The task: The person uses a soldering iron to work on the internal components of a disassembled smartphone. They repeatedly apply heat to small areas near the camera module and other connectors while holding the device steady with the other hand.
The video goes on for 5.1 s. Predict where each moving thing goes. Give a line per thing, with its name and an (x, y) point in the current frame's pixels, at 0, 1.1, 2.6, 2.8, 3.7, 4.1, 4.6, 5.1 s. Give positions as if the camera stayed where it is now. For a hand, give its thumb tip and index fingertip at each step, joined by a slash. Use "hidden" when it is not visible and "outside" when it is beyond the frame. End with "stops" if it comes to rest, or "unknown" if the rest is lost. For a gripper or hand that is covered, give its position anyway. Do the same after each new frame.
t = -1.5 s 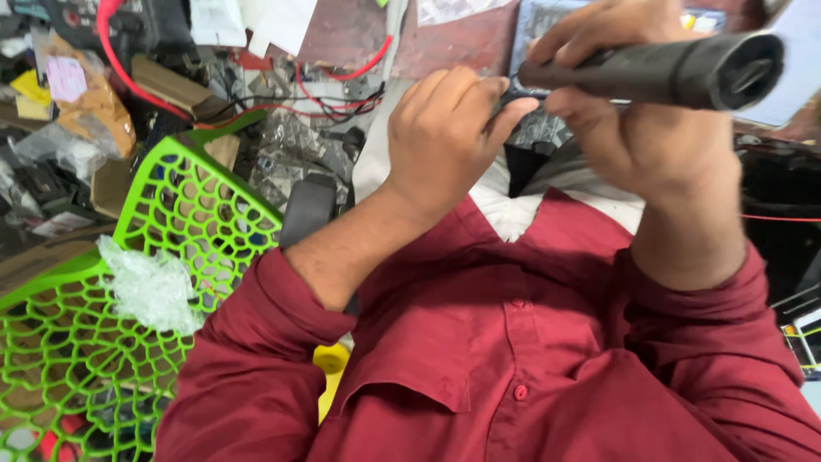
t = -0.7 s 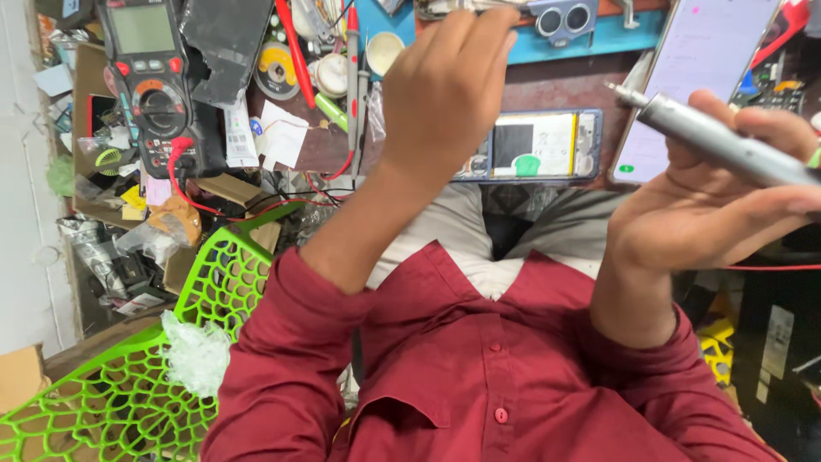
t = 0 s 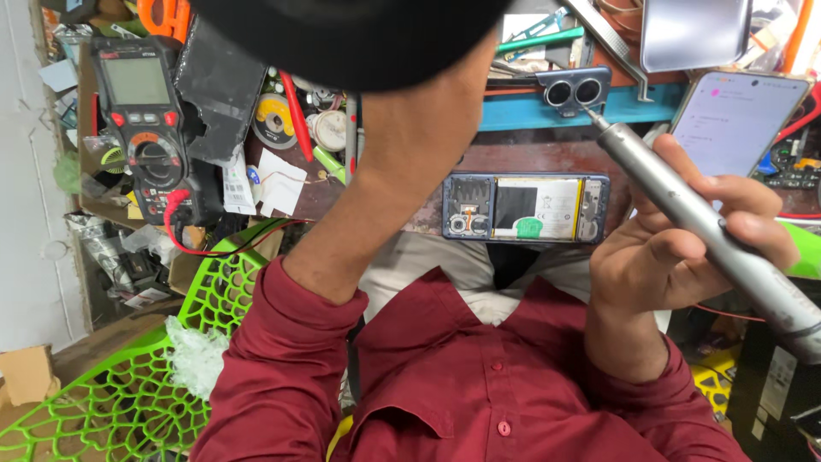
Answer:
gray pen-shaped electric screwdriver: (712, 234) (671, 160) (740, 103) (753, 119) (763, 170) (715, 286) (679, 344) (631, 363)
left hand: (459, 54)/(483, 12) (494, 75)/(480, 46) (532, 81)/(535, 56) (503, 31)/(504, 3) (521, 107)/(514, 107) (531, 245)/(529, 238) (514, 283)/(505, 287) (488, 300)/(484, 268)
right hand: (685, 246)/(753, 210) (634, 165)/(716, 151) (782, 144)/(808, 110) (787, 164)/outside (818, 212)/outside (784, 349)/(815, 271) (735, 424)/(780, 334) (613, 404)/(656, 325)

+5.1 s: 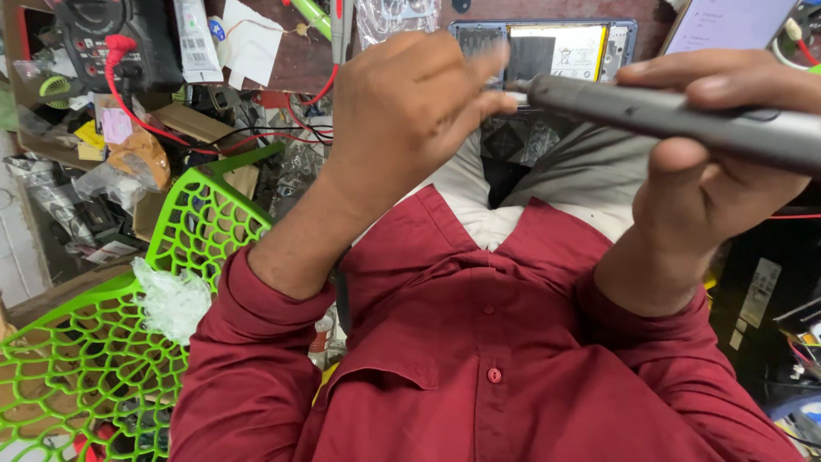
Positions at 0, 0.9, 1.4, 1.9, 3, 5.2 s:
gray pen-shaped electric screwdriver: (686, 122) (599, 105) (570, 82) (573, 84) (779, 94) (806, 138)
left hand: (507, 110)/(508, 48) (460, 132)/(447, 93) (460, 124)/(449, 92) (465, 122)/(454, 89) outside outside
right hand: (665, 167)/(716, 78) (557, 129)/(604, 70) (506, 108)/(542, 60) (501, 110)/(537, 69) outside outside

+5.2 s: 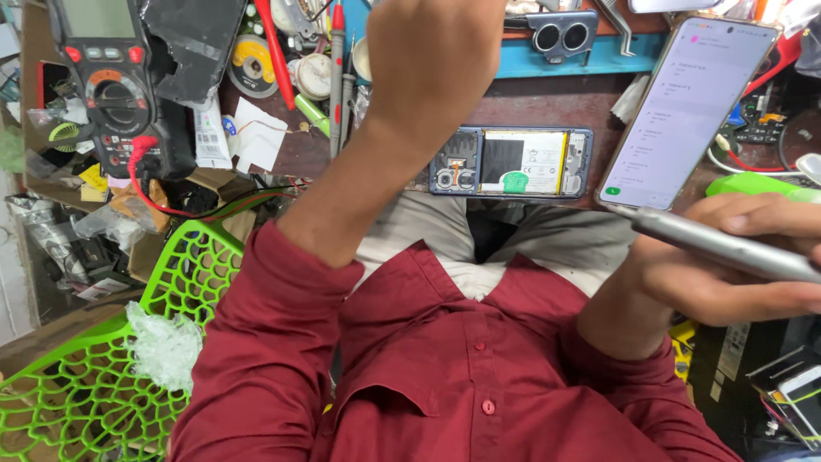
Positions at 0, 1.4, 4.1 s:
gray pen-shaped electric screwdriver: (738, 252) (711, 248) (767, 276)
left hand: outside/(482, 13) outside (393, 170)/(388, 169)
right hand: outside/(774, 245) (756, 281)/(722, 215) outside/(793, 288)

